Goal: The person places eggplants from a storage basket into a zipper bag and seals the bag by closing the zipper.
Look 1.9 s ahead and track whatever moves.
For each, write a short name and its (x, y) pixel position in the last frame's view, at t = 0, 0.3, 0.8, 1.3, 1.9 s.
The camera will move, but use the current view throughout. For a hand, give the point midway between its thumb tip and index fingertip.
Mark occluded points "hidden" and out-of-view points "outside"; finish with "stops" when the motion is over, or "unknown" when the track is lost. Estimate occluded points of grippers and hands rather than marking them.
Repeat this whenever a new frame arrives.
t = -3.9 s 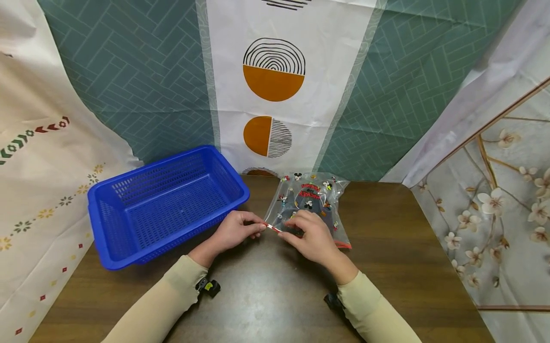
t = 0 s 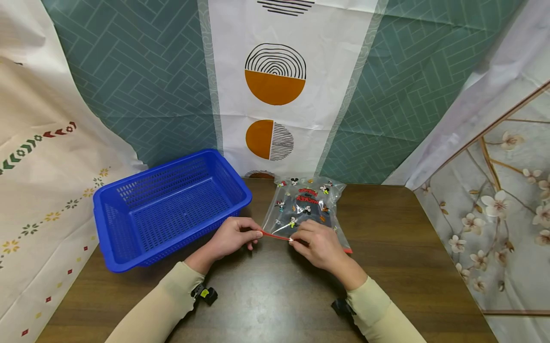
right hand: (288, 243) (291, 243) (297, 244) (302, 243) (313, 242)

